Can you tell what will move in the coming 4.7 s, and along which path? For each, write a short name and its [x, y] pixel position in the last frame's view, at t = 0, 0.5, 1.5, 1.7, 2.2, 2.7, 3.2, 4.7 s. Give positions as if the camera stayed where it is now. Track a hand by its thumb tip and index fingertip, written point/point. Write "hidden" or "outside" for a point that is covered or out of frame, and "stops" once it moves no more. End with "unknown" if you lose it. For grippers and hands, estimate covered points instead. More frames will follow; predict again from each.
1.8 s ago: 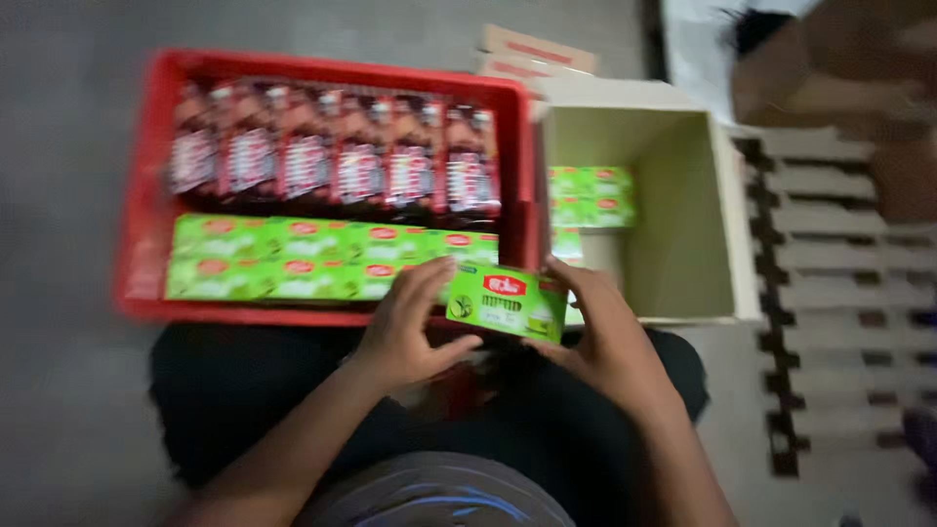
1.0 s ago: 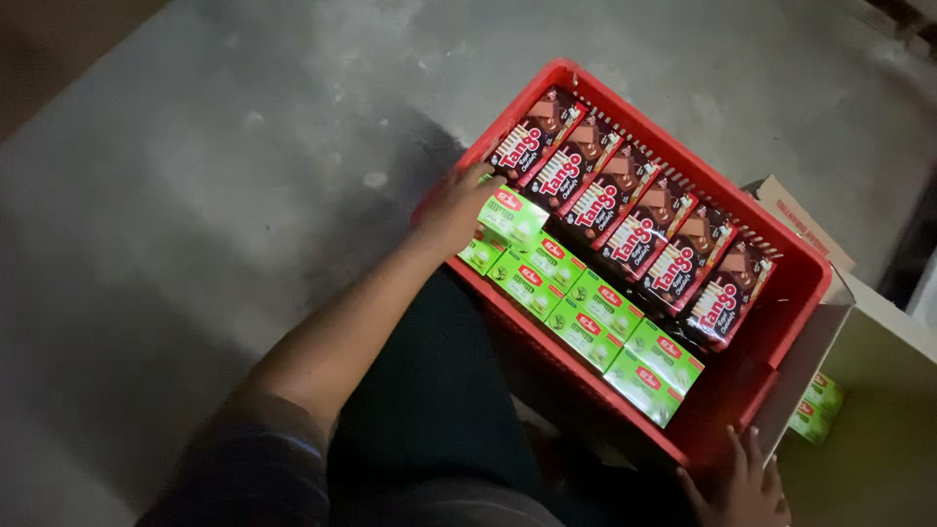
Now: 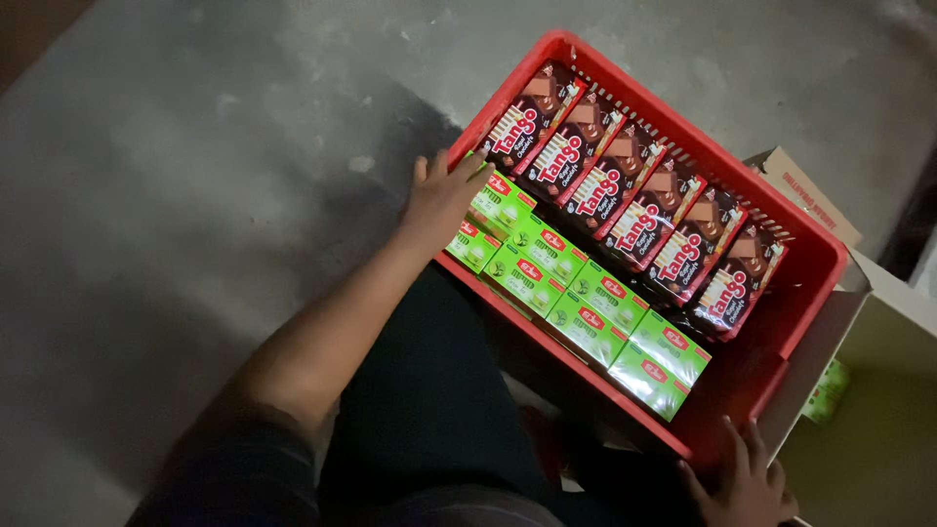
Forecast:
left hand: [460, 198]/[489, 164] [524, 289]/[537, 249] [623, 393]/[624, 392] [643, 390]/[652, 391] [658, 392]/[662, 389] [647, 386]/[644, 384] stops
right hand: [678, 465]/[729, 417] [676, 464]/[725, 413] [690, 456]/[715, 418] [707, 465]/[720, 432] [798, 438]/[799, 415] [769, 449]/[737, 393] [732, 414]/[739, 380] [734, 415]/[747, 388]

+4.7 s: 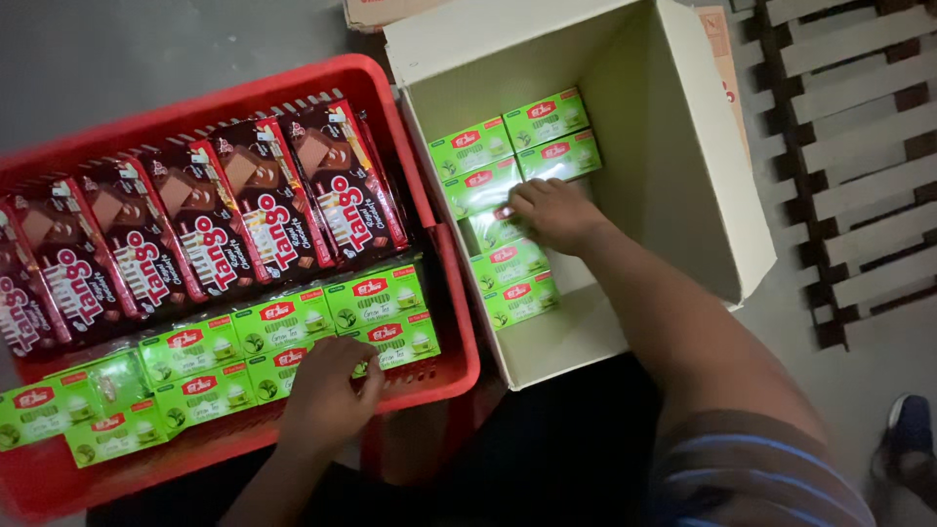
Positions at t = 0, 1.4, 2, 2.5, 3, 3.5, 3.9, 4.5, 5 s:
green tea box: [498, 224] outside [68, 457] [75, 458] [60, 459] [69, 452] stops
left hand: [375, 365]/[377, 363] outside [83, 481]/[31, 444] [75, 485]/[57, 438] [120, 424]/[92, 388] [127, 419]/[92, 388] [134, 441]/[103, 409] [168, 464]/[180, 428] [371, 387]/[381, 368]
right hand: [529, 234]/[510, 204] [364, 526]/[303, 474] [504, 315]/[487, 252] [500, 324]/[490, 258] [485, 353]/[478, 276] [471, 362]/[466, 285] [481, 354]/[472, 277] [471, 357]/[461, 282] [457, 381]/[455, 326]

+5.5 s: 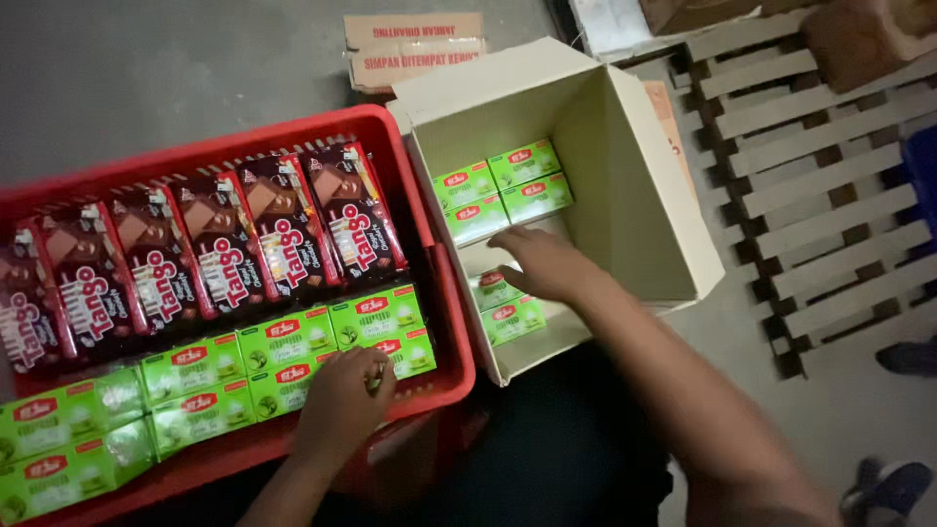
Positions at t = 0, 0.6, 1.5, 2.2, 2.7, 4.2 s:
green tea box: [496, 287] [488, 287] [526, 240] [385, 435] [197, 473] [159, 375]
left hand: [389, 368]/[388, 374] [383, 370]/[382, 369] [383, 368]/[373, 388] [337, 458]/[307, 383] [197, 524]/[157, 453] [222, 409]/[204, 352]
right hand: [502, 272]/[490, 246] [521, 291]/[484, 250] [565, 259]/[538, 217] [431, 465]/[426, 394] [398, 438]/[375, 374] [468, 402]/[458, 341]

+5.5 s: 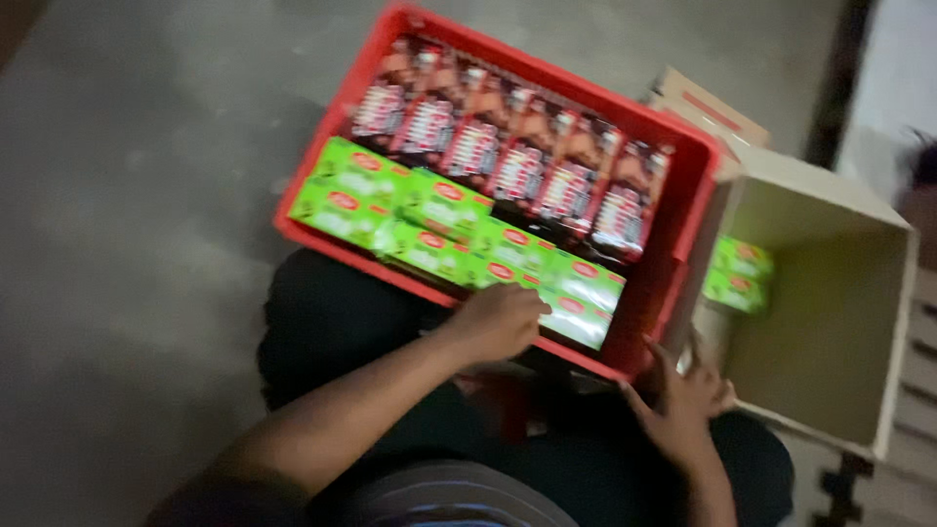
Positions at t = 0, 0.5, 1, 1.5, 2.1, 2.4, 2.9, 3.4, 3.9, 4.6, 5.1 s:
green tea box: [670, 365] [670, 365] [670, 365] [648, 364] [767, 327] [844, 347] [607, 375] [448, 265] [443, 246] [431, 238] [424, 240]
left hand: [532, 322]/[548, 314] [554, 315]/[544, 314] [554, 304]/[533, 311] [532, 310]/[515, 323] [547, 305]/[524, 316] [553, 311]/[527, 318] [570, 402]/[592, 323] [419, 286]/[441, 233] [418, 265]/[435, 214] [365, 193]/[372, 158] [364, 186]/[371, 153]
right hand: [620, 385]/[644, 342] [701, 387]/[712, 344] [673, 372]/[655, 329] [665, 395]/[628, 328] [773, 367]/[762, 323] [820, 397]/[877, 351] [613, 434]/[659, 368] [635, 373]/[705, 331] [637, 375]/[667, 331] [438, 229]/[461, 185] [422, 226]/[444, 194]

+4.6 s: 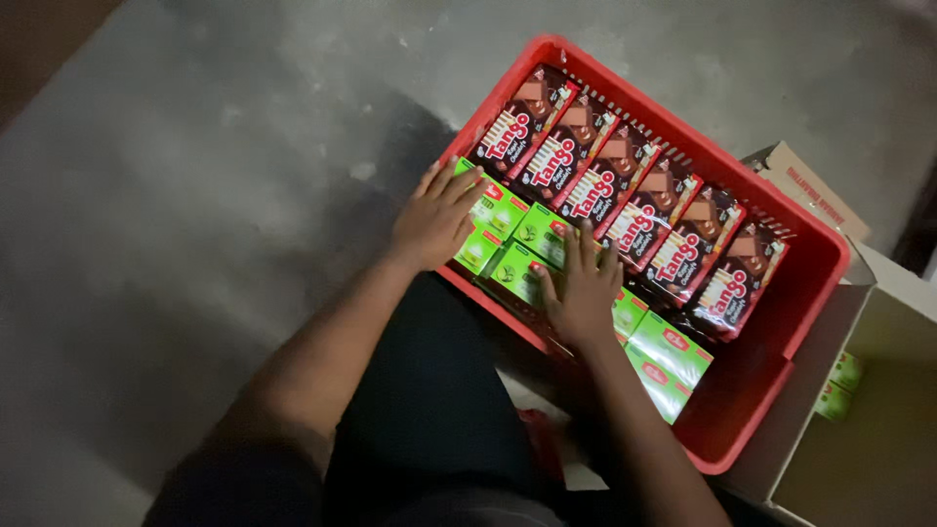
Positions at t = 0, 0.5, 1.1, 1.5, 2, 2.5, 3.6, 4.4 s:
left hand: [470, 216]/[486, 184] [472, 211]/[488, 180] [484, 216]/[495, 183] [487, 221]/[505, 192] [486, 221]/[505, 191] [480, 221]/[488, 206] [474, 219]/[478, 210] [669, 424]/[677, 411]
right hand: [536, 270]/[568, 230] [520, 263]/[548, 235] [524, 256]/[549, 224] [524, 260]/[550, 220] [520, 261]/[549, 222] [524, 260]/[544, 224] [544, 273]/[555, 248] outside

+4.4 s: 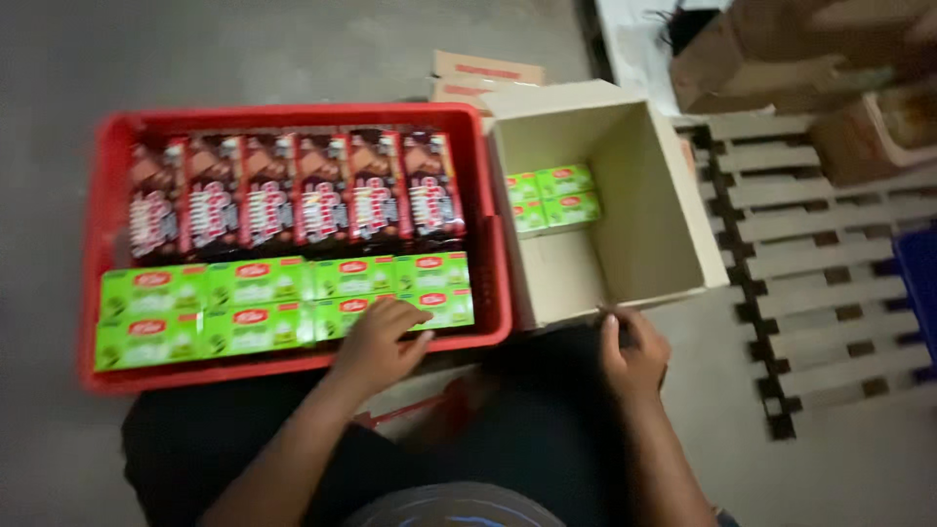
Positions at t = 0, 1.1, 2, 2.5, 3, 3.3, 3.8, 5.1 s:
green tea box: [572, 208] [555, 226] [587, 240] [444, 336] [359, 272] [349, 273] [344, 265] [342, 265]
left hand: [430, 334]/[431, 320] [448, 358]/[441, 338] [464, 333]/[452, 321] [426, 372]/[430, 314] [335, 305]/[343, 265] [336, 300]/[341, 262] [329, 293]/[341, 258] [447, 333]/[433, 337]
right hand: [612, 317]/[601, 316] [574, 228]/[566, 206] [612, 270]/[601, 210] [473, 369]/[447, 313] [503, 357]/[505, 288] [497, 356]/[498, 299] [494, 354]/[493, 299] [532, 284]/[538, 262]

